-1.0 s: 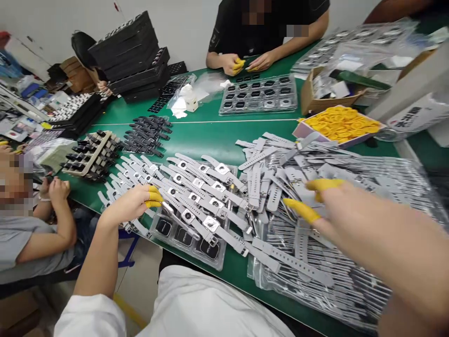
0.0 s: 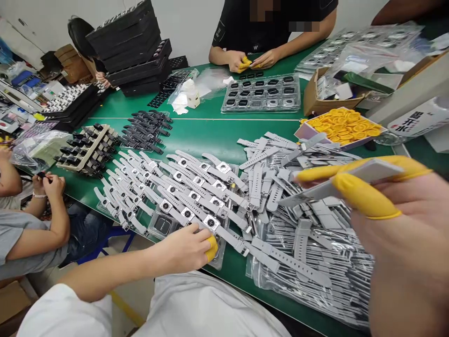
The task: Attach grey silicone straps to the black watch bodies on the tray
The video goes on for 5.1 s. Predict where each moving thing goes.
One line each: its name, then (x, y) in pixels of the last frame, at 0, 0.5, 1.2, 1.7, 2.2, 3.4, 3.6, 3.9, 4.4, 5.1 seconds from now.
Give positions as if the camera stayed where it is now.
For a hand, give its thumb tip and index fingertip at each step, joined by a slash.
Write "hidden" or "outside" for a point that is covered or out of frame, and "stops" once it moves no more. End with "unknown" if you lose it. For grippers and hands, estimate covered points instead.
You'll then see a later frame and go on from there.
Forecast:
black watch body: (209, 249) (215, 200) (234, 193) (232, 192) (177, 167) (236, 195) (234, 196) (241, 198) (198, 194) (204, 244)
pair of grey silicone straps: (340, 183) (252, 199) (242, 196) (241, 196) (210, 187) (244, 199) (242, 199) (246, 203) (216, 203) (224, 264)
left hand: (207, 252)/(205, 250) (220, 207)/(223, 202) (228, 198)/(247, 183) (230, 199)/(242, 183) (191, 163)/(188, 162) (234, 202)/(248, 185) (233, 201)/(250, 187) (234, 206)/(260, 189) (180, 189)/(189, 191) (187, 236)/(180, 239)
right hand: (329, 178)/(329, 180) (249, 200)/(246, 210) (241, 197)/(244, 207) (239, 195)/(243, 207) (230, 200)/(233, 208) (237, 199)/(245, 206) (237, 199)/(242, 207) (243, 202)/(246, 212) (242, 216)/(242, 222) (248, 255)/(248, 255)

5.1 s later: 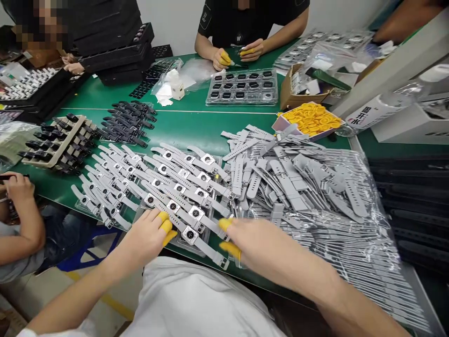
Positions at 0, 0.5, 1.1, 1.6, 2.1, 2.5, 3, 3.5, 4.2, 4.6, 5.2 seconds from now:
black watch body: (168, 230) (169, 230) (191, 269) (212, 211) (224, 178) (223, 175) (222, 178) (166, 149) (223, 176) stops
pair of grey silicone straps: hidden hidden (241, 190) (262, 169) (231, 185) (231, 182) (229, 183) (198, 172) (228, 182) (230, 181) (229, 185)
left hand: (173, 229)/(166, 232) (170, 232)/(164, 234) (166, 285)/(192, 283) (204, 212)/(210, 216) (217, 185)/(239, 172) (217, 183)/(236, 169) (222, 182)/(232, 172) (182, 145)/(178, 146) (217, 180)/(238, 167) (222, 182)/(239, 167) (202, 180)/(226, 161)
right hand: (230, 240)/(230, 241) (242, 195)/(234, 187) (244, 192)/(235, 190) (270, 164)/(265, 161) (227, 186)/(228, 195) (230, 178)/(232, 189) (229, 177)/(231, 190) (220, 183)/(223, 192) (228, 180)/(231, 188) (230, 178)/(236, 187) (226, 189)/(226, 189)

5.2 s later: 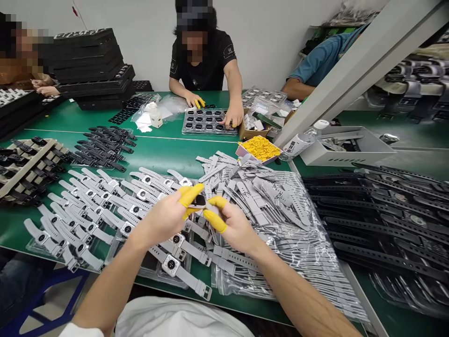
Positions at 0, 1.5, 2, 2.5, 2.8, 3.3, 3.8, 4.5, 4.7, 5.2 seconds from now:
black watch body: (199, 200) (144, 260) stops
black watch body: (121, 250) (121, 250) (117, 255) (120, 240) (188, 189) (196, 206) (196, 203) (179, 198) (145, 182) (198, 206)
pair of grey silicone straps: (205, 208) (163, 279) stops
pair of grey silicone straps: hidden hidden (244, 193) (205, 205) (210, 201) (206, 212) (208, 206) (205, 215) (181, 201) (206, 210)
left hand: (181, 205)/(200, 187) (120, 261)/(118, 261) (121, 257)/(116, 262) (114, 245)/(124, 242) (192, 195)/(197, 186) (193, 212)/(209, 199) (199, 211)/(210, 200) (192, 196)/(190, 194) (160, 175)/(158, 174) (194, 209)/(211, 198)

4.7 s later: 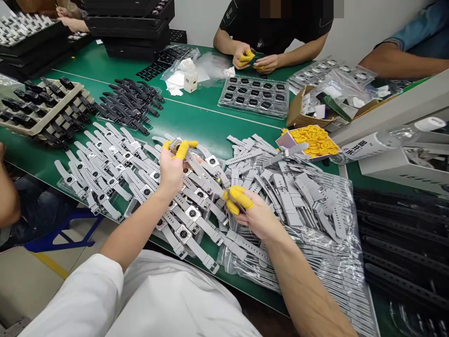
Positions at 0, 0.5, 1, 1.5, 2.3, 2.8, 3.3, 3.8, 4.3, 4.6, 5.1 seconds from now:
black watch body: (175, 146) (228, 185) (231, 187) (238, 181) (232, 185) (237, 181) (144, 193) (137, 210) stops
pair of grey silicone straps: (207, 176) (233, 191) (234, 191) (240, 188) (234, 191) (241, 189) (164, 207) (153, 226) stops
left hand: (192, 142)/(188, 141) (220, 188)/(244, 180) (228, 193)/(240, 183) (235, 188)/(253, 179) (231, 192)/(238, 183) (229, 188)/(253, 173) (144, 188)/(151, 193) (131, 204)/(131, 208) (126, 201)/(125, 200) (125, 215)/(127, 211) (115, 219)/(120, 207)
right hand: (229, 189)/(227, 198) (232, 191)/(236, 198) (232, 190)/(239, 199) (244, 187)/(245, 194) (236, 188)/(243, 197) (247, 189)/(242, 193) (219, 198)/(213, 189) (227, 184)/(230, 169) (228, 177)/(226, 170) (230, 176)/(223, 170) (221, 179)/(219, 170)

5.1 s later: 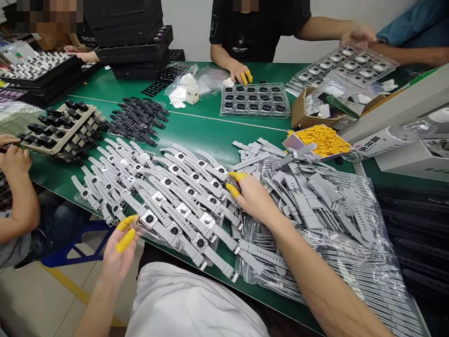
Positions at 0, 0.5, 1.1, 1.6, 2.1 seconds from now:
smartwatch with grey straps: (158, 198) (138, 190) (115, 181) (97, 182) (99, 185)
black watch body: (200, 242) (163, 228) (125, 214) (106, 203) (107, 207)
black watch body: (174, 230) (143, 222) (107, 212) (86, 198) (88, 200)
black watch body: (149, 219) (124, 215) (92, 210) (67, 192) (72, 192)
pair of grey silicone straps: (219, 262) (181, 249) (143, 235) (123, 219) (122, 222)
pair of grey silicone straps: (192, 252) (155, 241) (117, 229) (102, 214) (101, 215)
pair of grey silicone straps: (166, 236) (136, 229) (104, 222) (82, 206) (84, 205)
clear plastic tray of watches: (187, 203) (189, 199) (138, 171) (115, 176) (115, 179)
right hand: (231, 184)/(228, 176) (232, 186)/(230, 176) (237, 179)/(241, 161) (232, 179)/(234, 165) (233, 181)/(233, 167)

